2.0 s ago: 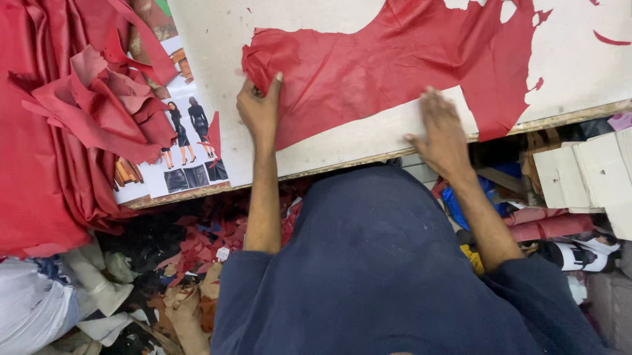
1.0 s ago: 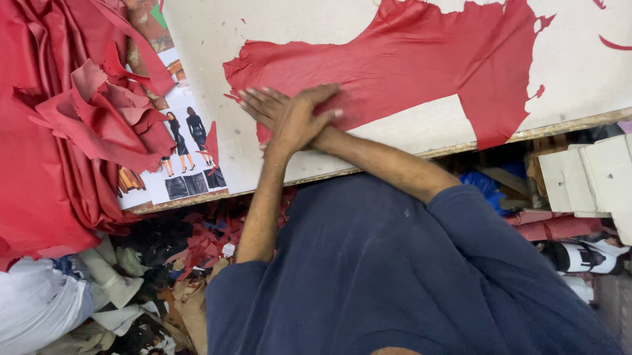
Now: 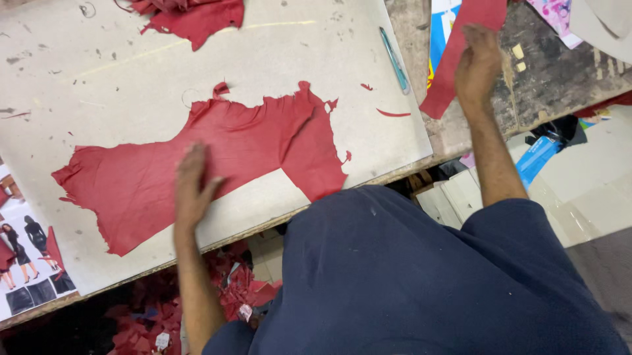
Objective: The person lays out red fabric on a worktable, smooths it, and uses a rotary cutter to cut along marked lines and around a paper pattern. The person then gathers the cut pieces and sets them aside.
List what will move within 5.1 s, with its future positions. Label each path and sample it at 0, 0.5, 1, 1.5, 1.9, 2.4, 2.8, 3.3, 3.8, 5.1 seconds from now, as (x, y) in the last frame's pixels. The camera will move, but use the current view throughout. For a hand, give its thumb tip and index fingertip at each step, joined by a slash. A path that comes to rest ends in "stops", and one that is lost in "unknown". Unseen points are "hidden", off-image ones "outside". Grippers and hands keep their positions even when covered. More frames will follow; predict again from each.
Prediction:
irregular red leather piece with a square notch: (217, 156) (217, 156) (217, 156) (217, 156) (217, 156) (217, 156) (217, 156) (230, 149) (225, 151) (245, 150)
blue printed cardboard pattern with a yellow corner: (440, 39) (440, 39) (335, 41) (217, 142) (224, 145) (239, 141) (253, 125) (243, 142) (227, 143) (185, 155)
neatly cut tapered red leather panel: (464, 44) (461, 67) (456, 103) stops
left hand: (224, 176)/(202, 145) (102, 185)/(67, 177) (95, 199)/(55, 192) (126, 193)/(78, 191) (154, 201)/(132, 176) (186, 165)/(168, 150) (233, 189)/(235, 179) (111, 150)/(91, 148) (98, 148)/(87, 153) (104, 166)/(104, 155)

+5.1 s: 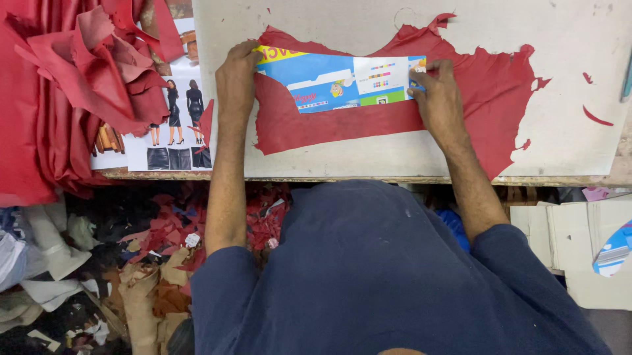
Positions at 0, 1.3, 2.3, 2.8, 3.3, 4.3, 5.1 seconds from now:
teal cutter knife: (627, 81) (408, 44) (311, 47) (506, 39) (462, 14) (416, 74) (271, 61)
left hand: (255, 61)/(259, 51) (323, 75)/(265, 44) (323, 90)/(258, 50) (316, 86)/(249, 38) (313, 79)/(269, 31) (280, 50)/(276, 36) (285, 54)/(296, 40)
right hand: (410, 94)/(411, 73) (414, 51)/(410, 32) (323, 60)/(308, 45) (520, 45)/(510, 39) (472, 22)/(470, 8) (422, 84)/(415, 63) (276, 72)/(267, 64)

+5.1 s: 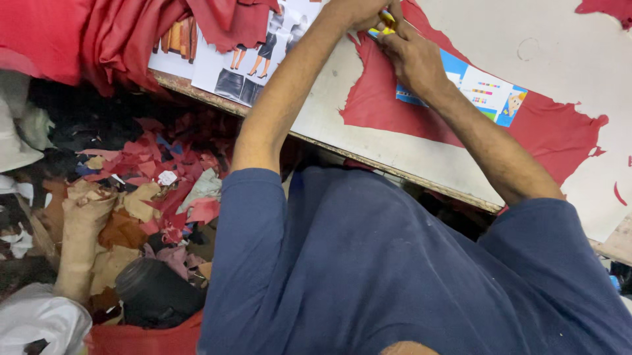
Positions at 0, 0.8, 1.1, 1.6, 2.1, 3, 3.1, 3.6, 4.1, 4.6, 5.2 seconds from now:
blue printed cardboard pattern with a yellow corner: (454, 79) (454, 79) (454, 79) (454, 79) (454, 79) (454, 79) (446, 82) outside stops
teal cutter knife: (383, 35) (395, 120) (405, 108) (476, 126) (525, 138) (494, 151) (501, 155) (588, 181) stops
neatly cut tapered red leather panel: outside outside outside outside outside outside outside outside outside (497, 85) (457, 89)
left hand: (389, 32)/(407, 23) (400, 42)/(398, 40) (400, 94)/(397, 39) (382, 91)/(386, 37) (380, 85)/(385, 32) (455, 121)/(484, 98) (436, 115)/(455, 95) (430, 22)/(435, 6) (437, 62)/(430, 44) (378, 42)/(365, 18) (399, 35)/outside
right hand: (385, 48)/(381, 36) (392, 134)/(395, 120) (410, 115)/(402, 107) (479, 135)/(473, 124) (526, 147)/(520, 134) (485, 161)/(492, 142) (499, 162)/(501, 151) (620, 204)/outside outside (446, 95)/(461, 65) (393, 104)/(415, 67)

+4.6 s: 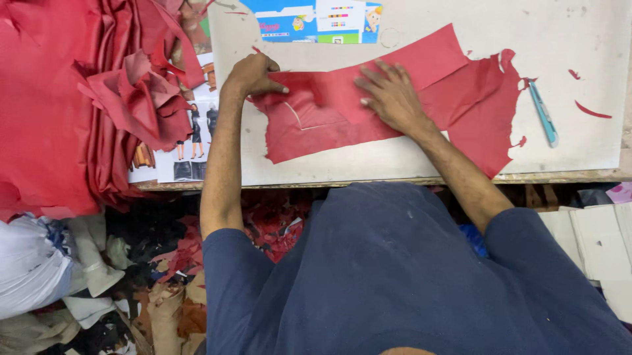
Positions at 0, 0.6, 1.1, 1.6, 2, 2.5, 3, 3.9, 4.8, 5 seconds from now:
teal cutter knife: (542, 112) (542, 112) (542, 112) (542, 112) (542, 112) (539, 98) (580, 62) (262, 25) (392, 70) (480, 49)
neatly cut tapered red leather panel: (380, 79) (348, 97) (345, 93) (345, 93) (345, 93) (345, 93) (345, 93) (345, 93) (332, 77) (372, 89)
small pointed red leather offcut: (259, 53) (242, 74) (244, 72) (227, 75) (227, 75) (227, 75) (227, 75) hidden hidden hidden
left hand: (286, 92)/(269, 81) (299, 80)/(293, 52) (237, 81)/(231, 66) (303, 83)/(272, 72) (300, 85)/(266, 75) (297, 85)/(263, 75) (303, 86)/(268, 76) (328, 91)/(293, 78) (286, 88)/(274, 89) (329, 104)/(311, 98)
right hand: (359, 104)/(353, 77) (322, 131)/(322, 96) (324, 136)/(321, 97) (339, 138)/(332, 103) (562, 109)/(566, 96) (536, 120)/(547, 107) (572, 79)/(578, 71) (281, 65)/(273, 65) (395, 75)/(394, 66) (463, 58)/(462, 40)

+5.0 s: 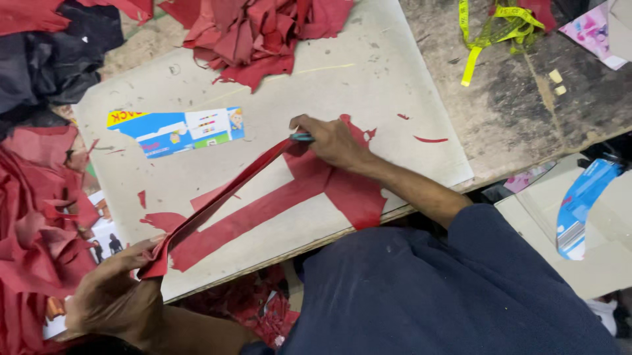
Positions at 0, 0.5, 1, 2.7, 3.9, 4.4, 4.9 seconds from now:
teal cutter knife: (301, 137) (491, 36) (449, 9) hidden (464, 78) stops
neatly cut tapered red leather panel: (225, 195) (392, 5) hidden hidden hidden hidden hidden
ragged red leather scrap with a thin middle: hidden hidden hidden hidden (209, 12) (98, 178) (99, 210)
right hand: (308, 137)/(298, 127) (453, 34)/(462, 46) (443, 25)/(446, 15) (214, 236)/(199, 228) (261, 18)/outside (218, 209)/(207, 182) (273, 173)/(269, 159)

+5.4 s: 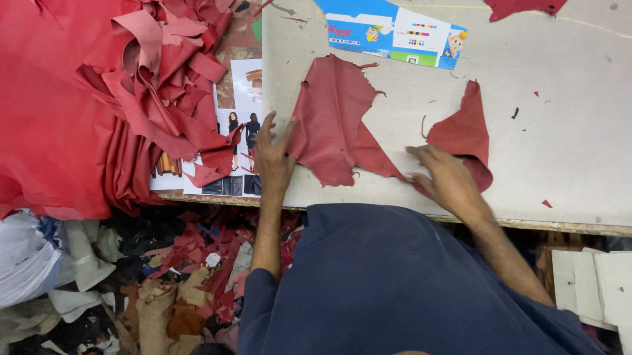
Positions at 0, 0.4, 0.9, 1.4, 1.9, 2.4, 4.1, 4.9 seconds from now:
ragged red leather scrap with a thin middle: (355, 133) (364, 148) (389, 64) outside outside hidden hidden hidden
long wide red leather piece: hidden hidden hidden outside outside (572, 213) (435, 151) (448, 152)
left hand: (291, 147)/(289, 123) (331, 110)/(332, 92) (275, 37)/(278, 4) unknown
right hand: (405, 183)/(406, 150) (375, 116)/(365, 98) (467, 111)/(463, 96) outside outside (602, 230)/(596, 199) (591, 77)/(601, 36) (604, 140)/(625, 140)

